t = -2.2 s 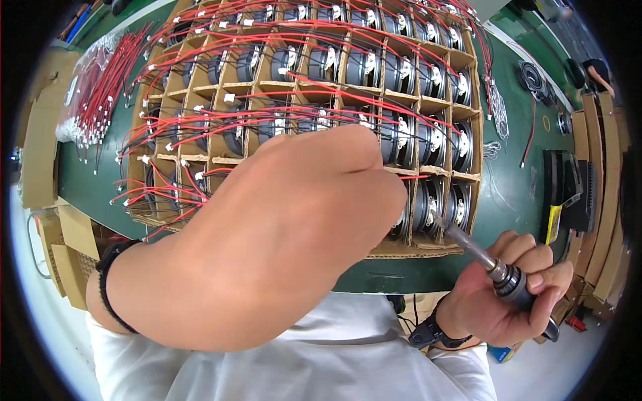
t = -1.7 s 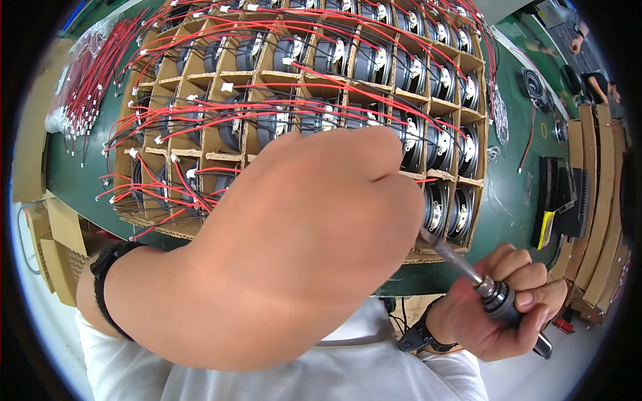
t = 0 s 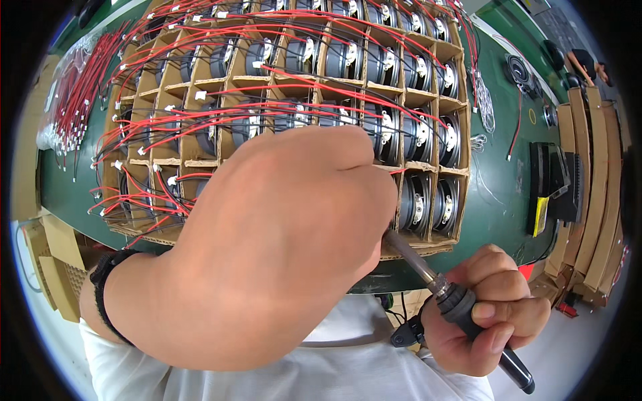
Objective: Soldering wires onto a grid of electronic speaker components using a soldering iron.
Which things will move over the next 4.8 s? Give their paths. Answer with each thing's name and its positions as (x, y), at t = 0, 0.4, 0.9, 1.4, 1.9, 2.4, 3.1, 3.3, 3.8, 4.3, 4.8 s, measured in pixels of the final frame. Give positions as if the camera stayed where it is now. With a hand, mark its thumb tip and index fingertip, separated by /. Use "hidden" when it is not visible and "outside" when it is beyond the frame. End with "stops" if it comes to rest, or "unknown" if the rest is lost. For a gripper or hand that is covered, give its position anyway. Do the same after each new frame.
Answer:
soldering iron: (443, 289) (475, 288) (490, 278) (480, 267) (466, 268) (455, 269) (465, 272) (497, 258) (508, 245) (521, 241) (525, 234)
left hand: (350, 224)/(362, 220) (344, 222)/(356, 221) (340, 231)/(356, 223) (358, 204)/(368, 196) (335, 212)/(348, 209) (332, 211)/(349, 205) (331, 214)/(348, 208) (329, 215)/(347, 208) (330, 216)/(349, 207) (313, 199)/(312, 193) (111, 75)/(102, 83)
right hand: (497, 340)/(489, 316) (524, 332)/(510, 322) (540, 312)/(524, 309) (539, 300)/(519, 294) (528, 298)/(511, 295) (522, 308)/(506, 299) (528, 312)/(515, 305) (550, 298)/(529, 287) (559, 279)/(534, 273) (564, 272)/(541, 267) (566, 261)/(537, 266)

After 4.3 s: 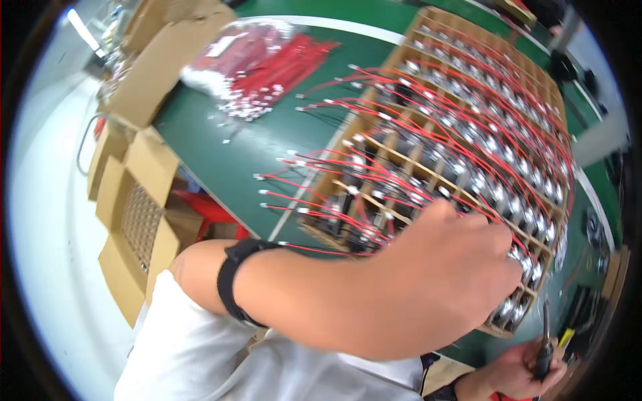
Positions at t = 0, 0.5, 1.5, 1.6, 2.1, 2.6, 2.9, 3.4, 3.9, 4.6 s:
soldering iron: (545, 347) (549, 342) (540, 351) (540, 356) (539, 354) (533, 359) (519, 368) (510, 365) stops
red and black wire with white plug: hidden hidden (498, 225) (507, 270) (530, 240) (524, 283) (505, 285) (518, 291) (517, 287) (515, 287)
left hand: (476, 279)/(477, 275) (298, 76)/(286, 77) (458, 229)/(485, 180) (478, 265)/(497, 235) (500, 287)/(525, 269) (479, 302)/(505, 303) (474, 305)/(488, 305) stops
right hand: (561, 373)/(549, 367) (566, 365)/(547, 367) (555, 380)/(545, 373) (554, 384)/(544, 376) (556, 379)/(545, 373) (555, 382)/(542, 376) (544, 397)/(536, 385) (535, 389)/(526, 390) (529, 392)/(521, 388) (526, 398)/(518, 391)

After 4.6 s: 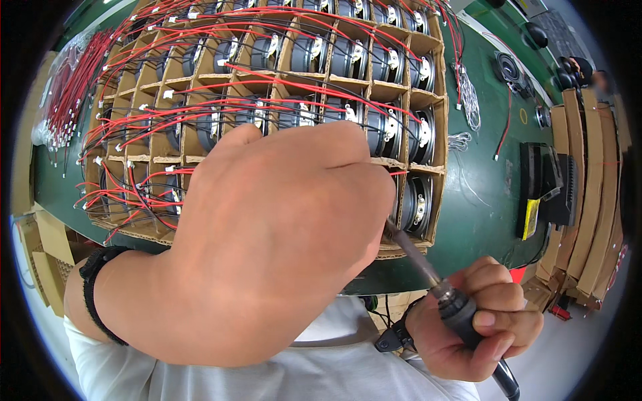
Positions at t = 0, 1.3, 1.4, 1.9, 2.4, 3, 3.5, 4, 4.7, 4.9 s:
soldering iron: (444, 293) (479, 285) (475, 285) (455, 274) (446, 273) (495, 260) (498, 243) (510, 240) (508, 237) (508, 234)
left hand: (340, 219)/(348, 221) (349, 194)/(377, 189) (352, 192)/(376, 192) (351, 206)/(364, 199) (337, 208)/(353, 199) (335, 207)/(351, 201) (337, 206)/(349, 199) (338, 188)/(332, 172) (83, 63)/(82, 73) unknown
right hand: (503, 347)/(488, 329) (528, 328)/(512, 320) (526, 327)/(511, 319) (517, 317)/(502, 313) (504, 324)/(492, 315) (546, 321)/(525, 297) (546, 290)/(526, 274) (548, 273)/(530, 264) (554, 269)/(523, 269) (551, 268)/(520, 267)

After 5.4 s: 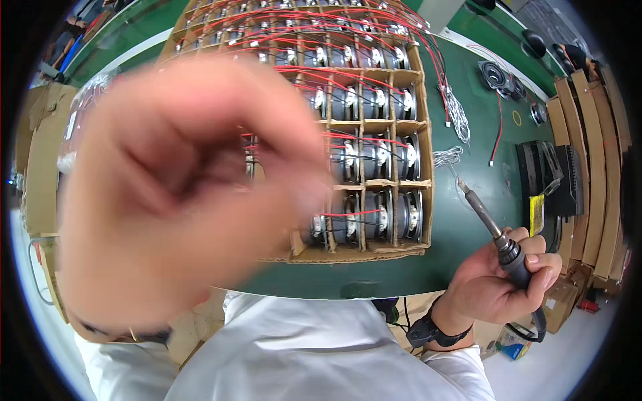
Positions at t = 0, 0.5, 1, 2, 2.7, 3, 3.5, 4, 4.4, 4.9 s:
soldering iron: (503, 242) (485, 272) (465, 280) (457, 279) (503, 255) (519, 221) (486, 267) (466, 264) stops
red and black wire with white plug: (166, 142) (427, 191) (422, 187) (422, 184) (421, 187) (418, 188) hidden hidden hidden hidden
left hand: (302, 186)/(299, 156) (376, 233)/(391, 224) (372, 234)/(387, 226) (377, 229)/(390, 221) (377, 230)/(386, 223) (374, 231)/(386, 223) (381, 219)/(389, 211) (383, 216)/(395, 207) stops
right hand: (552, 272)/(529, 267) (538, 292)/(518, 285) (516, 304)/(500, 300) (506, 314)/(491, 307) (541, 295)/(523, 280) (539, 264)/(535, 226) (526, 296)/(515, 286) (505, 293)/(496, 283) (496, 299)/(491, 289) (498, 306)/(492, 290)

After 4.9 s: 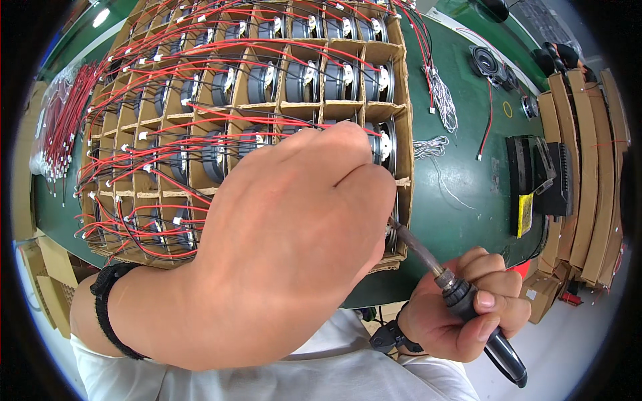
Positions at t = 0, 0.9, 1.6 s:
soldering iron: (446, 280) (448, 277) (474, 275)
right hand: (486, 332)/(479, 309) (492, 319)/(482, 299) (515, 315)/(500, 301)

